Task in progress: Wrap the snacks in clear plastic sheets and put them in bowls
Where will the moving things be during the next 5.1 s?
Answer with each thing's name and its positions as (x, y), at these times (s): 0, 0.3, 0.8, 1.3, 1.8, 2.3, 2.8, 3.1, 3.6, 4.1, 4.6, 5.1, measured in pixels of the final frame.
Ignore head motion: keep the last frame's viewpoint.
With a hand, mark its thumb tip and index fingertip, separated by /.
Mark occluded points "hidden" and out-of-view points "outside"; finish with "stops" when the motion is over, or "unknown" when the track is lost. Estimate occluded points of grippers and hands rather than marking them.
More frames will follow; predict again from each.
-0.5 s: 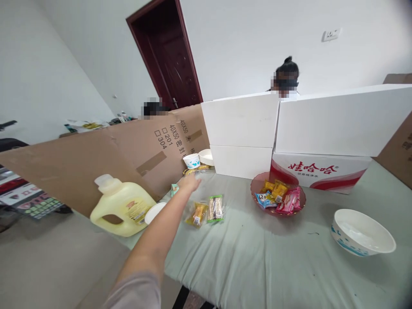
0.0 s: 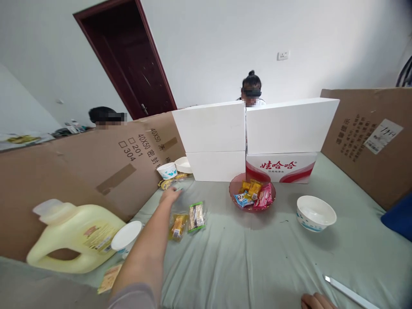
light blue snack packet: (193, 208) (221, 210) (262, 268) (255, 265) (260, 265) (253, 266) (255, 277) (252, 284) (254, 272) (250, 261) (248, 192) (244, 195)
clear plastic sheet: hidden (222, 211) (266, 275) (258, 276) (246, 262) (253, 274) (277, 286) (276, 290) (251, 292) (265, 294) (249, 280) (257, 291)
left hand: (184, 185)/(179, 186) (211, 198)/(217, 207) (252, 269)/(252, 254) (249, 279)/(247, 268) (229, 255)/(231, 257) (241, 268)/(245, 254) (240, 286)/(245, 286) outside (249, 303)/(257, 282) (240, 276)/(248, 258) (243, 188)/(238, 184) (228, 260)/(228, 243)

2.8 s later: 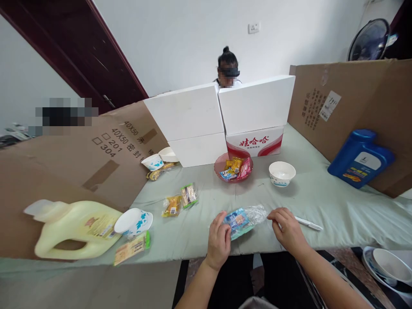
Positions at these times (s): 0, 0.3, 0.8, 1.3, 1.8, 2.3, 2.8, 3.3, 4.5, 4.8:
light blue snack packet: (238, 222) (235, 225) (239, 222) (235, 216) (229, 167) (226, 170) stops
clear plastic sheet: (248, 218) (245, 217) (234, 230) (243, 229) (233, 225) (238, 228) (246, 226) (239, 225) (247, 228) (247, 229)
left hand: (228, 230)/(232, 230) (244, 258)/(252, 259) (235, 240)/(240, 226) (228, 226)/(233, 213) (224, 163)/(220, 161) (219, 219)/(217, 208) (243, 241)/(247, 223) (225, 212)/(225, 200) (219, 254)/(220, 256) (216, 244)/(217, 246)
right hand: (276, 219)/(268, 220) (255, 224)/(248, 218) (256, 239)/(257, 236) (255, 241)/(251, 218) (255, 240)/(252, 220) (262, 236)/(258, 222) (266, 218)/(264, 204) (246, 221)/(248, 202) (279, 252)/(279, 254) (277, 239)/(272, 240)

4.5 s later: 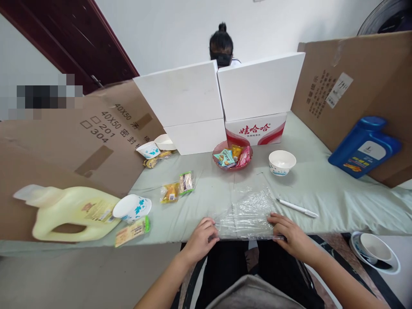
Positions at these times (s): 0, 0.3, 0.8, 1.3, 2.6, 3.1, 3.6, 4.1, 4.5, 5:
clear plastic sheet: (245, 215) (244, 215) (239, 204) (237, 203) (240, 206) (230, 206) (234, 206) (239, 213) (246, 216) (247, 206)
left hand: (217, 238)/(217, 239) (213, 229)/(215, 230) (215, 199)/(218, 198) (215, 196)/(217, 197) (244, 216)/(242, 196) (209, 208)/(209, 196) (228, 218)/(223, 200) (211, 232)/(216, 225) (213, 230)/(220, 233) (216, 201)/(219, 198)
right hand: (275, 236)/(274, 238) (274, 225)/(268, 226) (264, 194)/(262, 195) (264, 192)/(263, 194) (244, 209)/(243, 194) (244, 209)/(243, 193) (244, 209)/(244, 193) (263, 227)/(258, 213) (280, 238)/(270, 231) (274, 203)/(273, 204)

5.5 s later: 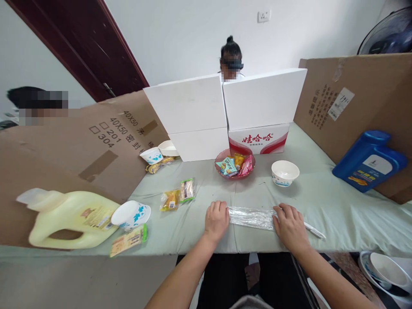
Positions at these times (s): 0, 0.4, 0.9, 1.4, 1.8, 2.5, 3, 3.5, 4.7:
clear plastic sheet: (251, 218) (250, 217) (254, 228) (255, 240) (243, 214) (241, 212) (244, 214) (247, 218) (240, 213)
left hand: (227, 209)/(227, 208) (248, 231)/(245, 210) (244, 225)/(244, 217) (245, 234)/(252, 228) (241, 234)/(254, 229) (239, 214)/(243, 214) (242, 215)/(247, 205) (242, 217)/(251, 208) (233, 212)/(238, 199)
right hand: (274, 214)/(273, 207) (258, 241)/(260, 214) (290, 253)/(281, 250) (280, 263)/(270, 262) (246, 202)/(245, 206) (243, 204)/(243, 198) (244, 242)/(241, 217) (254, 236)/(249, 228) (244, 206)/(242, 205)

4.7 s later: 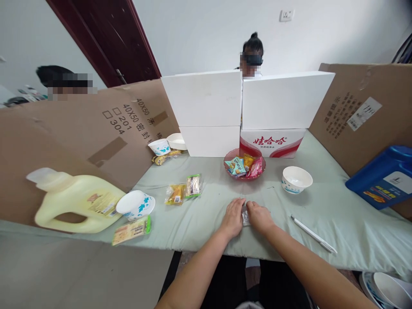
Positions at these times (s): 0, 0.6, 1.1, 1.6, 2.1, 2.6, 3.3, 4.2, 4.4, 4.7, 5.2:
clear plastic sheet: (246, 215) (252, 216) (249, 218) (294, 180) hidden hidden hidden hidden hidden hidden hidden
green-edged wafer packet: (193, 185) (193, 185) (193, 185) (193, 185) (193, 185) (199, 188) (236, 211) (251, 222) (247, 221) (244, 225) (243, 225)
clear plastic sheet: (193, 185) (193, 185) (193, 185) (193, 185) (193, 185) (199, 188) (236, 211) (251, 222) (245, 221) (229, 222) (228, 229)
white utility knife: (313, 234) (313, 234) (313, 234) (313, 234) (313, 234) (303, 227) (274, 219) (296, 220) stops
left hand: (239, 214)/(246, 202) (245, 217)/(248, 214) (236, 212)/(240, 209) (239, 211)/(242, 211) (231, 207)/(234, 202) (212, 176)/(208, 173) (248, 244)/(254, 237) (243, 217)/(240, 219) (228, 214)/(223, 219) (204, 225)/(199, 222) (248, 246)/(256, 244)
right hand: (251, 209)/(248, 208) (261, 201)/(260, 198) (254, 223)/(250, 223) (289, 178)/(291, 175) (293, 191)/(290, 192) (305, 240)/(303, 229) (279, 225)/(269, 220) (265, 225)/(265, 211) (261, 226)/(257, 222) (278, 234)/(269, 233) (270, 248)/(266, 244)

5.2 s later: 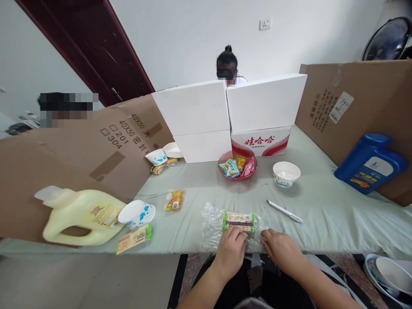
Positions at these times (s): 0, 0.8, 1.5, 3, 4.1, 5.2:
green-edged wafer packet: (239, 222) (243, 219) (238, 173) (235, 164) stops
green-edged wafer packet: hidden (244, 224) (244, 224) (242, 166) stops
clear plastic sheet: (225, 227) (234, 236) (233, 227) (231, 228) (235, 229) (238, 234)
left hand: (244, 241)/(251, 238) (235, 225)/(243, 209) (231, 174)/(229, 171) (243, 173)/(244, 165) (248, 185)/(250, 181) (223, 213)/(224, 205)
right hand: (265, 241)/(262, 238) (258, 221)/(251, 209) (257, 221)/(250, 210) (256, 221)/(250, 210) (256, 220)/(251, 210) (246, 213)/(245, 214)

